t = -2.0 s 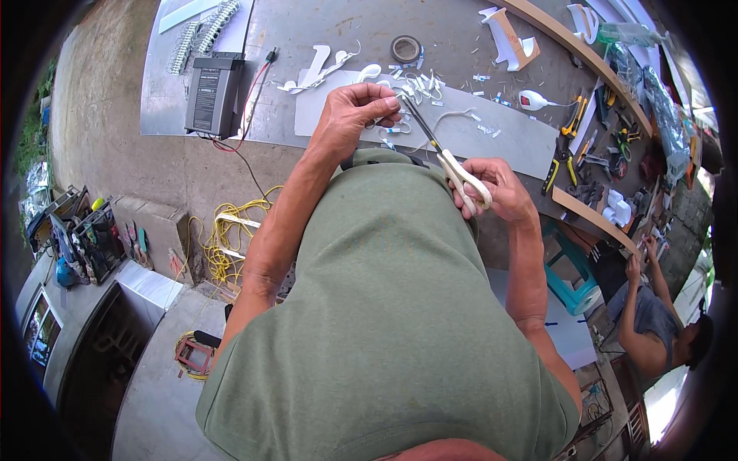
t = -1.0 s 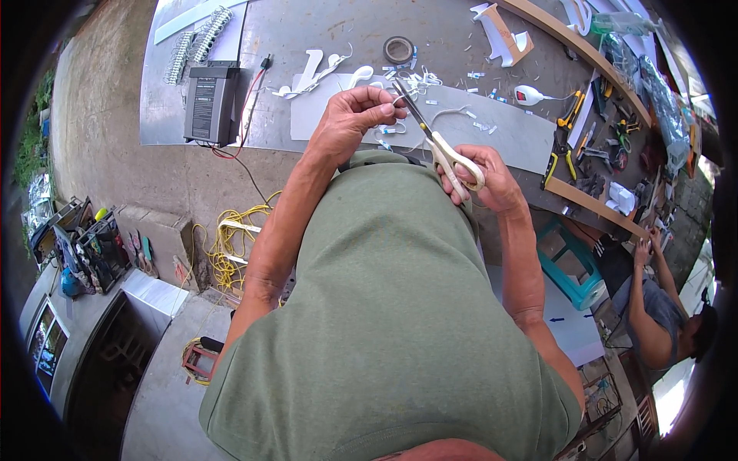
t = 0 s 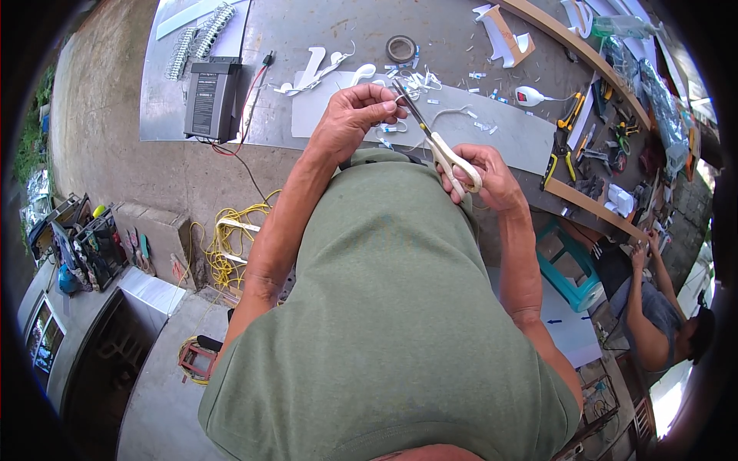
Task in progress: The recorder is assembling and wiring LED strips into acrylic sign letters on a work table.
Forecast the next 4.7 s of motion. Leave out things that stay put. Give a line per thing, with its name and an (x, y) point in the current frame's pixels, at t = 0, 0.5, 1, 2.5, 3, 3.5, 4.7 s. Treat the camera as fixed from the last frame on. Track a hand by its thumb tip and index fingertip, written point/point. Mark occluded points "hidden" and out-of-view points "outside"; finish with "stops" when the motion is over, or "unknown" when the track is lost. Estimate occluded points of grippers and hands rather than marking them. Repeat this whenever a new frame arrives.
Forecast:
cream-handled scissors: (435, 141) (434, 142) (474, 112) (470, 120) stops
short white wired LED strip: (394, 100) (389, 104) (353, 106) (348, 117) (282, 159) (278, 162) (320, 151)
left hand: (391, 105)/(394, 101) (387, 111)/(389, 107) (346, 112)/(350, 98) (340, 131)/(352, 124) (278, 143)/(295, 133) (267, 144)/(279, 141) (344, 144)/(342, 141)
right hand: (452, 170)/(442, 169) (445, 170)/(442, 167) (479, 132)/(484, 129) (366, 141)/(363, 146) (321, 189)/(325, 194) (326, 177)/(331, 186) (313, 98)/(316, 93)

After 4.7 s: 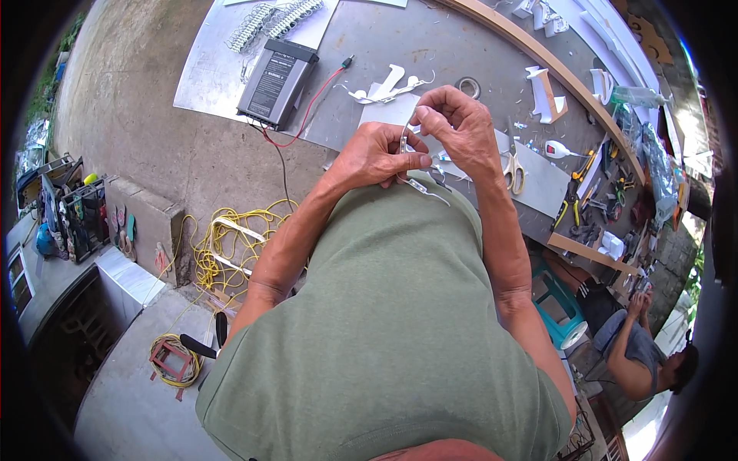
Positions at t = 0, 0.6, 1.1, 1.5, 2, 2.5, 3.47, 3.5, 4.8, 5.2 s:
short white wired LED strip: (406, 161) (415, 127) (412, 140) (401, 147) (402, 129) (385, 99) (395, 67) (394, 67) (422, 86) (424, 106)
left hand: (429, 161)/(421, 158) (425, 139)/(420, 120) (412, 136)/(410, 134) (405, 130)/(409, 129) (397, 141)/(398, 131) (380, 113)/(381, 102) (388, 74)/(391, 60) (389, 73)/(392, 60) (414, 83)/(416, 81) (423, 101)/(419, 99)
right hand: (418, 111)/(416, 108) (424, 122)/(419, 120) (423, 129)/(418, 126) (427, 122)/(421, 122) (437, 94)/(431, 97) (423, 61)/(418, 63) (385, 95)/(383, 101) (385, 94)/(383, 100) (435, 93)/(428, 94) (431, 119)/(429, 109)

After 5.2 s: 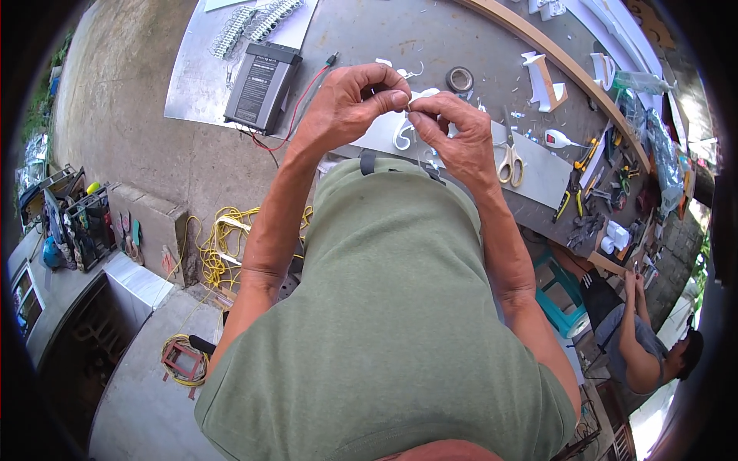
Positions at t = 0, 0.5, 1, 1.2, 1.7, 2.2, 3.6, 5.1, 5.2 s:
short white wired LED strip: (408, 104) (413, 119) (413, 120) (413, 121) (418, 115) (412, 114) (409, 113) (410, 126) (409, 127)
left hand: (405, 99)/(402, 96) (405, 119)/(404, 107) (410, 127)/(406, 118) (411, 128)/(406, 120) (417, 123)/(413, 111) (411, 124)/(407, 112) (404, 118)/(403, 110) (399, 115)/(405, 124) (396, 113)/(403, 123)
right hand: (416, 117)/(413, 107) (415, 126)/(413, 117) (421, 121)/(418, 112) (421, 123)/(418, 114) (422, 117)/(421, 112) (416, 116)/(418, 111) (415, 116)/(414, 111) (433, 122)/(425, 121) (432, 122)/(424, 121)

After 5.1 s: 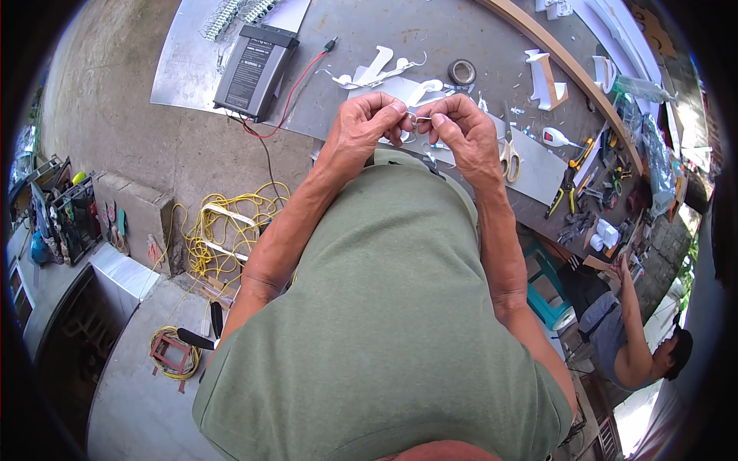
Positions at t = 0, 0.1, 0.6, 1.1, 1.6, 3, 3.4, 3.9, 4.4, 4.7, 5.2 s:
short white wired LED strip: (413, 119) (412, 120) (421, 112) (422, 119) (406, 131) (406, 127) (404, 126) (401, 138) (404, 126) (393, 128) (400, 152)
left hand: (402, 106)/(407, 116) (399, 104)/(405, 115) (412, 107)/(418, 96) (415, 122)/(414, 116) (398, 123)/(398, 124) (407, 132)/(402, 130) (408, 130)/(402, 128) (403, 145)/(399, 142) (410, 133)/(408, 131) (400, 136)/(394, 112) (409, 169)/(392, 87)
right hand: (437, 116)/(428, 114) (436, 116)/(427, 114) (439, 107)/(434, 105) (436, 115)/(430, 113) (429, 122)/(421, 121) (419, 134)/(419, 128) (420, 133)/(419, 126) (416, 146)/(415, 141) (439, 123)/(440, 121) (520, 116)/(523, 116) (421, 152)/(399, 153)

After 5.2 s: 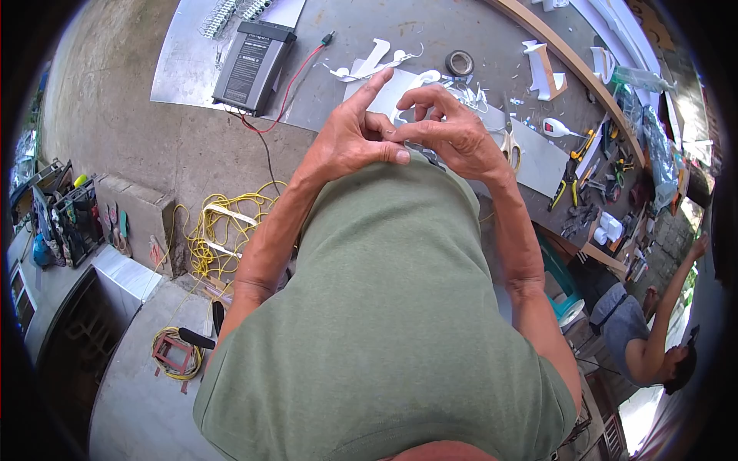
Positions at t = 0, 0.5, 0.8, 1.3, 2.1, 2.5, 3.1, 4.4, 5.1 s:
short white wired LED strip: (398, 141) (408, 138) (409, 132) (410, 138) (404, 139) (386, 122) (383, 120) (340, 121) (339, 111)
left hand: (407, 157)/(389, 77) (410, 150)/(407, 123) (410, 143)/(405, 136) (407, 145)/(403, 141) (402, 146)/(399, 141) (385, 127)/(386, 126) (376, 121)/(377, 120) (329, 107)/(334, 107) (332, 101)/(334, 101)
right hand: (419, 140)/(397, 141) (419, 144)/(418, 136) (421, 138)/(420, 130) (421, 142)/(418, 135) (417, 145)/(420, 139) (532, 95)/(536, 91) (389, 132)/(393, 116) (372, 78)/(371, 72) (374, 79)/(374, 71)

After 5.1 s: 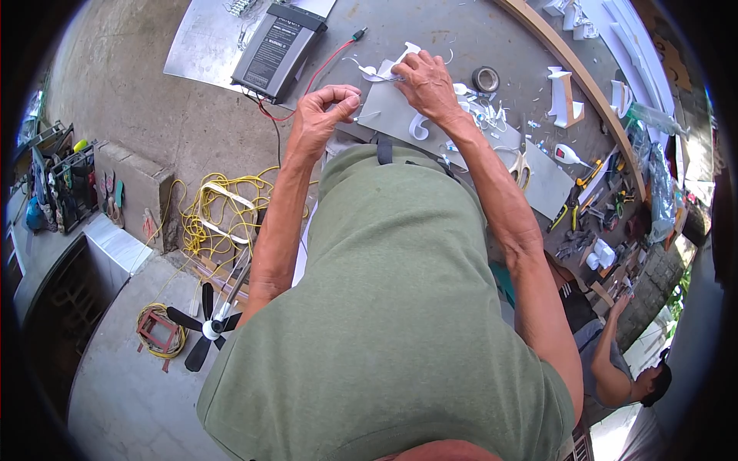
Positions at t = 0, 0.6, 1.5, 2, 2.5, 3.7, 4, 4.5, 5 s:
short white wired LED strip: (362, 111) (364, 104) (407, 126) (383, 140) (389, 156) (393, 110) (394, 96) (413, 101) (420, 116)
short white wired LED strip: (393, 77) (394, 79) (432, 130) (414, 140) (421, 158) (419, 104) (418, 82) (430, 83) (430, 90)
left hand: (357, 99)/(358, 100) (362, 97)/(363, 95) (406, 142)/(406, 135) (387, 120)/(390, 124) (399, 138)/(403, 144) (398, 134)/(398, 123) (397, 112)/(397, 103) (413, 106)/(414, 100) (405, 102)/(416, 99)
right hand: (399, 82)/(400, 73) (404, 85)/(404, 75) (437, 128)/(426, 120) (438, 139)/(431, 128) (439, 149)/(437, 140) (441, 111)/(442, 89) (424, 134)/(418, 117) (423, 118)/(418, 108) (445, 116)/(438, 112)

